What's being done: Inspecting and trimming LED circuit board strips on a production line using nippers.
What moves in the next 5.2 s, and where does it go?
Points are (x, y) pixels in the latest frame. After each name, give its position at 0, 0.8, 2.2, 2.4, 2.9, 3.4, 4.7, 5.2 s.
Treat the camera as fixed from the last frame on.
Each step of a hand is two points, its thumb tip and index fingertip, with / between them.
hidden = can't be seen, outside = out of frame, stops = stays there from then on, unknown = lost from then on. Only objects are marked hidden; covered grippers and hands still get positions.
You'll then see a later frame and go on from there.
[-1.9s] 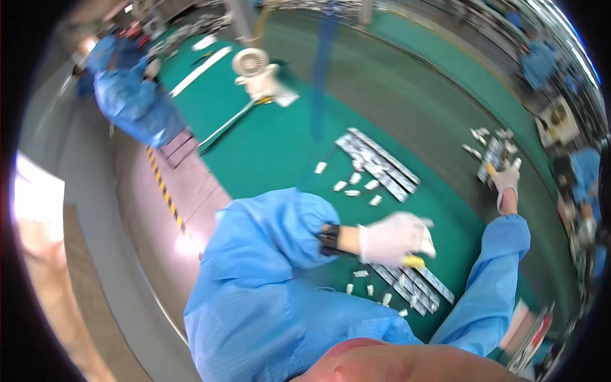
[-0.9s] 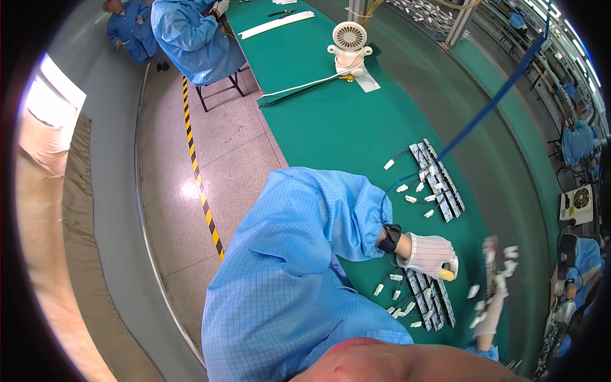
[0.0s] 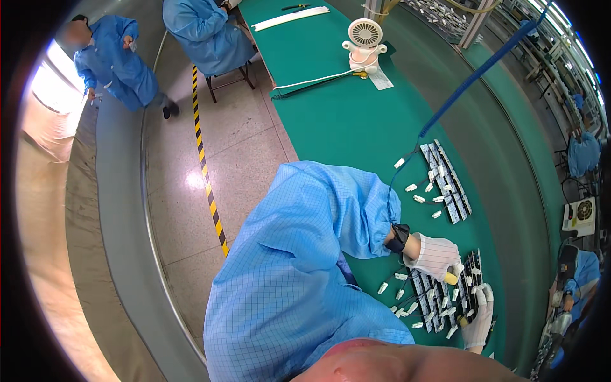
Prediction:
left hand: (450, 282)/(450, 277) (446, 283)/(447, 280) (439, 202)/(451, 184) (445, 191)/(452, 175) (464, 230)/(467, 214) (454, 248)/(457, 234) (452, 256)/(451, 242) (449, 258)/(449, 245)
right hand: (462, 319)/(479, 290) (470, 304)/(481, 288) (477, 304)/(482, 295) stops

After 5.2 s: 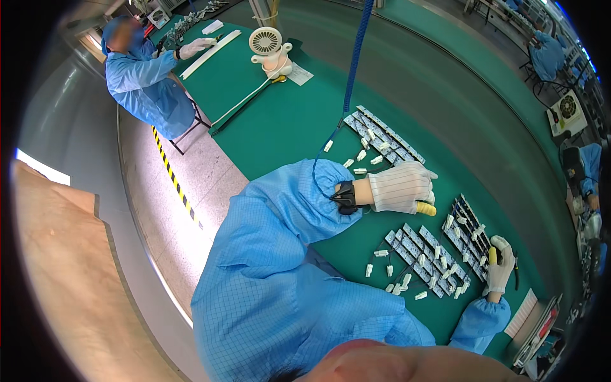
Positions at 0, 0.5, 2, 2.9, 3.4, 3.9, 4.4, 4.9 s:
single LED circuit strip with wires: hidden hidden (477, 217) (497, 213) (495, 215) (502, 211) (523, 229) (477, 223)
left hand: (431, 215)/(427, 202) (430, 216)/(426, 204) (447, 206)/(455, 209) (444, 180)/(451, 197) (444, 181)/(450, 197) (444, 183)/(451, 198) (443, 184)/(453, 190) (448, 209)/(469, 186)
right hand: (493, 250)/(495, 242) (493, 251)/(495, 242) (500, 244)/(501, 240) (518, 250)/(516, 237) (511, 247)/(513, 238) (510, 253)/(514, 242) (515, 259)/(519, 248) (497, 259)/(503, 253)

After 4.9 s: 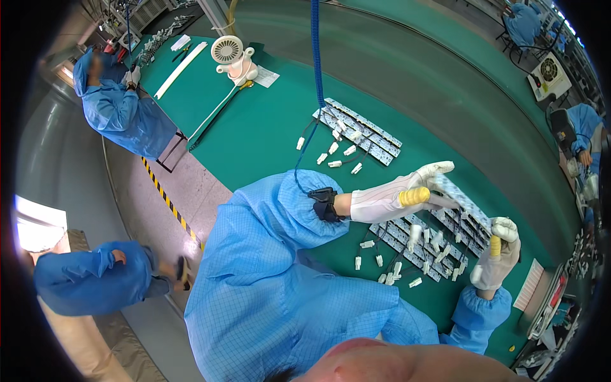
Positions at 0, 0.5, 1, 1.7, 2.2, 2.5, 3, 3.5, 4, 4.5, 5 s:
single LED circuit strip with wires: (464, 202) (460, 213) (457, 216) (459, 214) (458, 218) (456, 223) (455, 241) (449, 242) stops
nippers with black and yellow handles: (518, 237) (518, 237) (518, 237) (518, 237) (518, 237) (518, 237) (509, 238) (466, 234) (466, 236) (466, 234) (475, 229)
left hand: (425, 192)/(450, 164) (430, 187)/(440, 181) (431, 203)/(426, 183) (418, 210)/(426, 175) (423, 209)/(425, 182) (416, 183)/(412, 180) (423, 215)/(423, 199) (424, 224)/(423, 203) stops
right hand: (491, 236)/(497, 229) (488, 238)/(530, 223) (485, 242)/(485, 228) (503, 239)/(500, 222) (507, 243)/(501, 230) (526, 246)/(533, 235) (504, 246)/(510, 236) (447, 248)/(471, 227) (446, 248)/(471, 233) (447, 247)/(468, 230) (452, 242)/(479, 223)

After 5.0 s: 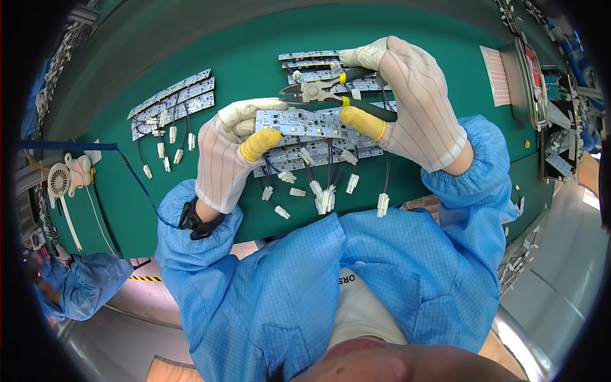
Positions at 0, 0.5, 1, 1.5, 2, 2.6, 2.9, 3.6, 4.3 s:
nippers with black and yellow handles: (338, 91) (321, 102) (364, 66) (342, 107) (329, 108) (324, 114) (324, 109) (321, 114) (442, 44)
left hand: (281, 135)/(276, 106) (279, 138)/(266, 104) (244, 107)/(245, 95) (303, 144)/(288, 109) (243, 103)/(241, 99) (231, 100)/(236, 100) (272, 135)/(258, 114) (266, 136)/(258, 119) (294, 111)/(276, 90)
right hand: (344, 116)/(358, 65) (333, 122)/(336, 63) (375, 88)/(382, 36) (355, 125)/(359, 74) (348, 127)/(340, 70) (335, 136)/(334, 82) (334, 132)/(338, 76) (331, 141)/(327, 84) (437, 52)/(446, 33)

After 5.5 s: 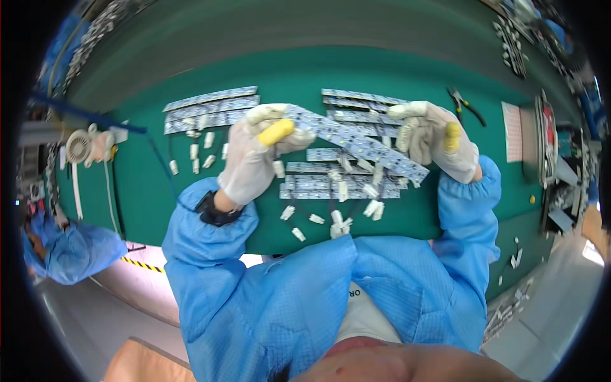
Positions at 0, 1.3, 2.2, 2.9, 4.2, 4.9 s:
single LED circuit strip with wires: (357, 142) (364, 125) (363, 128) (372, 137) (365, 134) (363, 132)
left hand: (281, 123)/(287, 112) (298, 151)/(283, 98) (296, 159)/(284, 110) (307, 178)/(297, 122) (288, 164)/(282, 112) (283, 144)/(272, 108)
right hand: (461, 129)/(395, 115) (441, 119)/(428, 104) (455, 132)/(438, 106) (473, 141)/(442, 105) (466, 137)/(446, 110) (460, 138)/(441, 112)

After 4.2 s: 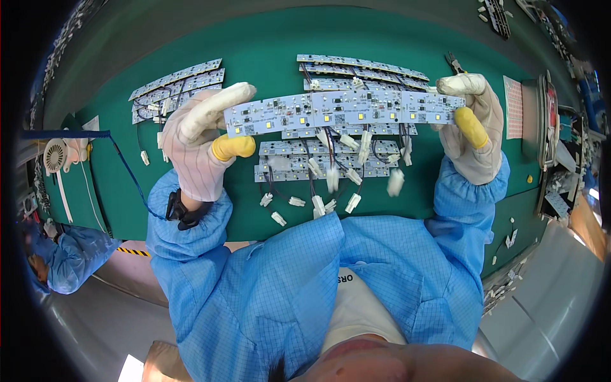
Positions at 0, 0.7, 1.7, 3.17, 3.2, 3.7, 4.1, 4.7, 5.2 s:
single LED circuit strip with wires: (346, 107) (346, 105) (357, 97) (334, 94) (335, 93) (332, 100) stops
left hand: (251, 153)/(244, 88) (244, 128)/(235, 84) (232, 92)/(237, 66) (233, 111)/(232, 80) (233, 111)/(231, 79) (235, 134)/(222, 77) (236, 151)/(236, 82) (247, 150)/(241, 91) (248, 146)/(240, 91)
right hand: (470, 116)/(446, 81) (463, 117)/(439, 83) (466, 127)/(427, 90) (452, 109)/(426, 79) (453, 108)/(426, 78) (452, 112)/(432, 74) (449, 101)/(430, 72) (435, 100)/(420, 82) (439, 96)/(420, 79)

